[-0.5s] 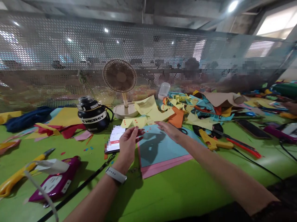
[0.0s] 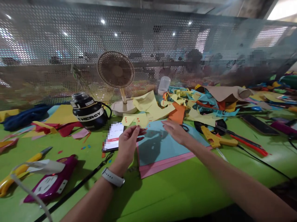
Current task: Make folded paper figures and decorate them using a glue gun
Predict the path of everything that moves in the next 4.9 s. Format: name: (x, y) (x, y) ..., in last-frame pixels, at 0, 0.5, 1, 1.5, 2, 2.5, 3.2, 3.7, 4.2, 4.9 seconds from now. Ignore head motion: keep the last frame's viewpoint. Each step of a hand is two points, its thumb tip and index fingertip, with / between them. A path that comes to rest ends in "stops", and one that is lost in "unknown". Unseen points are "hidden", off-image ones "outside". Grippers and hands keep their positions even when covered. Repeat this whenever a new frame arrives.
yellow folded paper figure with red dots: (135, 121) (136, 121) (144, 127) (147, 128) (141, 126) (144, 129) (139, 127) stops
left hand: (143, 126)/(141, 128) (145, 128)/(144, 130) (152, 132)/(151, 134) (153, 133)/(153, 134) (149, 131)/(147, 133) (152, 133)/(152, 135) (148, 131)/(146, 133) stops
right hand: (162, 126)/(158, 122) (157, 143)/(157, 136) (175, 118)/(161, 120) (166, 125)/(156, 125) (155, 149)/(156, 139) (169, 123)/(158, 123) (155, 145)/(155, 136) (163, 127)/(157, 126) (154, 143)/(155, 133) (162, 129)/(158, 124)

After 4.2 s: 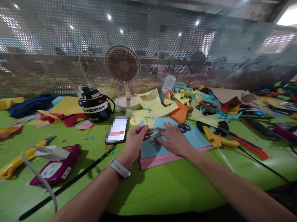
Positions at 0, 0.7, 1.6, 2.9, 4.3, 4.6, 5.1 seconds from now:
left hand: (151, 125)/(149, 128) (152, 126)/(152, 128) (148, 123)/(147, 126) stops
right hand: (156, 139)/(157, 129) (165, 126)/(161, 121) (159, 130)/(158, 126) (157, 134)/(157, 128) (165, 121)/(159, 123) (160, 127)/(159, 122) (154, 136)/(155, 129)

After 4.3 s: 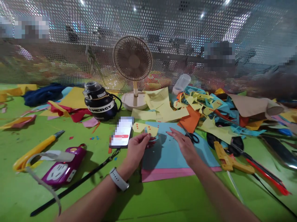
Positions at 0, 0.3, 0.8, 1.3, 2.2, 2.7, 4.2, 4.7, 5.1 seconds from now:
left hand: (154, 134)/(153, 136) (152, 133)/(151, 134) (153, 134)/(152, 135) (154, 134)/(153, 136) (153, 134)/(152, 135) (153, 134)/(151, 133) (152, 133)/(151, 133) (155, 135)/(154, 136) (159, 138)/(158, 140)
right hand: (172, 134)/(165, 133) (166, 139)/(165, 131) (159, 146)/(161, 136) (173, 133)/(166, 128) (200, 125)/(200, 129) (246, 139)/(241, 138) (163, 147)/(168, 136) (182, 128)/(170, 129) (170, 133)/(160, 130)

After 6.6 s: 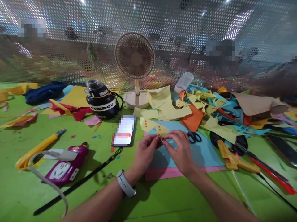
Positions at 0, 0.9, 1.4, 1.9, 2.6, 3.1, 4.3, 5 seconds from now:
yellow folded paper figure with red dots: (155, 127) (158, 129) (159, 130) (159, 130) (161, 130) stops
left hand: (162, 137)/(162, 137) (165, 139)/(165, 140) (166, 141)/(167, 141) (166, 141)/(167, 140) (165, 141)/(166, 142) (165, 142)/(166, 142) stops
right hand: (164, 140)/(164, 138) (168, 137)/(168, 138) (168, 137)/(167, 138) (167, 137)/(167, 135) (172, 135)/(173, 129) (169, 137)/(169, 129) stops

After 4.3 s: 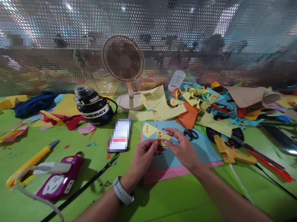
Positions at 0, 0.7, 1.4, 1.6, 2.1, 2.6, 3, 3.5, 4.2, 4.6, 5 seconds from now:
yellow folded paper figure with red dots: (156, 133) (157, 132) (157, 133) (155, 134) (153, 134) (156, 138) (159, 139) (173, 133) hidden hidden hidden
left hand: (160, 141)/(162, 144) (161, 141)/(162, 145) (161, 142)/(162, 145) (160, 141)/(161, 145) (161, 141)/(159, 148) (166, 150)/(164, 154) (168, 151)/(165, 155) (161, 145)/(165, 146) (164, 144)/(165, 149) (163, 145)/(166, 150) (177, 173)/(174, 149)
right hand: (164, 140)/(163, 130) (164, 139)/(163, 129) (164, 137)/(162, 130) (165, 136)/(162, 130) (177, 129)/(172, 127) (161, 139)/(162, 145) (177, 134)/(174, 137) (177, 138)/(175, 141) (213, 94)/(211, 94) (244, 123)/(252, 138) (183, 164)/(178, 146)

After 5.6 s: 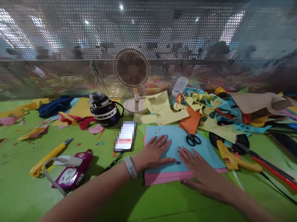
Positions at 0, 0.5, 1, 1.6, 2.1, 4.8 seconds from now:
light blue paper sheet: (179, 149) (179, 149) (179, 149) (179, 149) (179, 146) (175, 157)
left hand: (173, 160)/(170, 140) (171, 148)/(165, 131) (158, 143)/(151, 126) (167, 189)/(163, 147) (166, 169)/(168, 150) unknown
right hand: (182, 181)/(176, 154) (182, 182)/(179, 154) (182, 180)/(177, 153) (181, 175)/(176, 159) (181, 162)/(183, 165) (194, 149)/(189, 143)

